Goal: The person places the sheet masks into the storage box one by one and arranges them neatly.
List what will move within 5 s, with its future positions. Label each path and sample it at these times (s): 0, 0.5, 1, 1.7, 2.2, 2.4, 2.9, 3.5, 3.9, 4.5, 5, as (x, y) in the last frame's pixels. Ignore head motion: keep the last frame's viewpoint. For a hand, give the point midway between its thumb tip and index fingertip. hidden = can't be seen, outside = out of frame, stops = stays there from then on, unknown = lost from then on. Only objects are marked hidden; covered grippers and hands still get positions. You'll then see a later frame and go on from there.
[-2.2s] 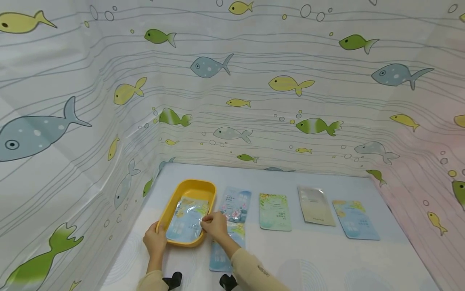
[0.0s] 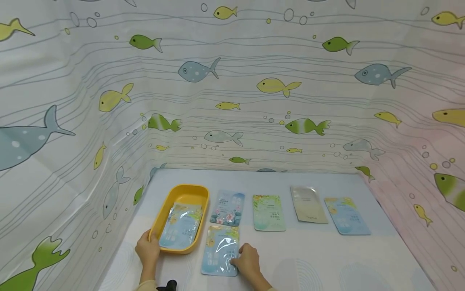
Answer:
light blue sheet mask packet with yellow flowers: (221, 251) (222, 250) (222, 250) (224, 239) (218, 232) (215, 229) (202, 219) (194, 220) (189, 221) (185, 223) (184, 224)
right hand: (231, 260) (233, 260) (234, 259) (234, 246) (229, 237) (225, 233) (212, 224) (203, 225) (196, 225) (191, 227) (189, 230)

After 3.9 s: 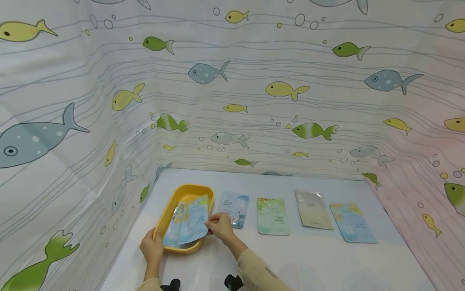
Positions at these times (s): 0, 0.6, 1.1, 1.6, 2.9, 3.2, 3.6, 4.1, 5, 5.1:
light blue sheet mask packet with yellow flowers: (194, 221) (190, 222) (189, 224) (187, 225) stops
right hand: (201, 225) (196, 227) (194, 230) (192, 231) (224, 238) (243, 241) (262, 239) (296, 240) (361, 234) (365, 235)

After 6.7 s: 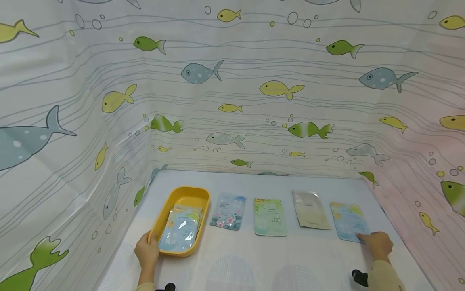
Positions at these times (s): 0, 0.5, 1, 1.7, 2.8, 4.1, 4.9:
light blue sheet mask packet with yellow flowers: (351, 222) (352, 223) (350, 222) (347, 220) (300, 220) (227, 219) (205, 220)

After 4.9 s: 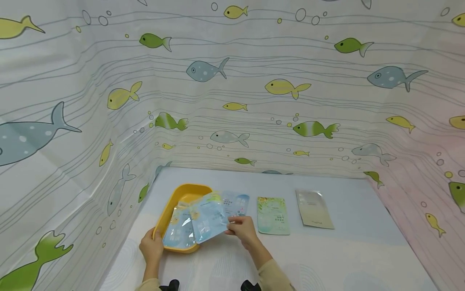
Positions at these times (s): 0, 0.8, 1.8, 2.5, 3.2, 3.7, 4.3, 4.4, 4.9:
light blue sheet mask packet with yellow flowers: (209, 218) (198, 216) (188, 221) stops
right hand: (223, 225) (206, 223) (198, 231) (225, 235) (247, 233) (264, 234) (285, 229) (289, 228) (310, 223)

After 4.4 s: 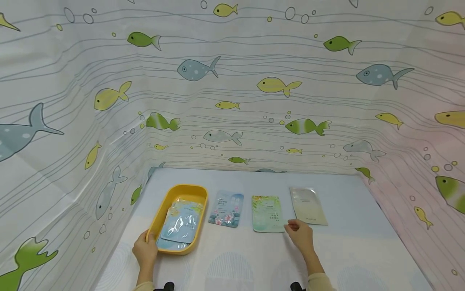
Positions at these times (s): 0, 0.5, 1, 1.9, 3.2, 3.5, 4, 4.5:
silvery beige sheet mask packet: (308, 205) (308, 205) (308, 205) (308, 206) (303, 210) (298, 204) (286, 204) (265, 208)
right hand: (283, 226) (304, 220) (320, 219) (320, 220) (312, 226) (309, 222) (300, 221) (279, 223)

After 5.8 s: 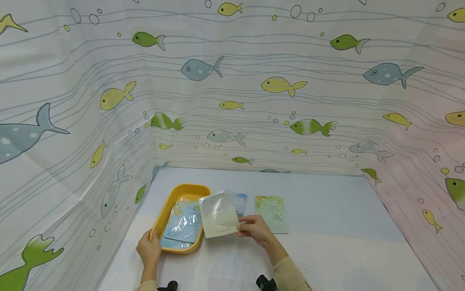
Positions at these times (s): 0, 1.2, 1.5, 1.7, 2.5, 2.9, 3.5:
silvery beige sheet mask packet: (219, 214) (198, 215) (193, 217) (190, 217) (185, 218) stops
right hand: (232, 226) (206, 227) (200, 229) (197, 230) (190, 236) (189, 237) (196, 235)

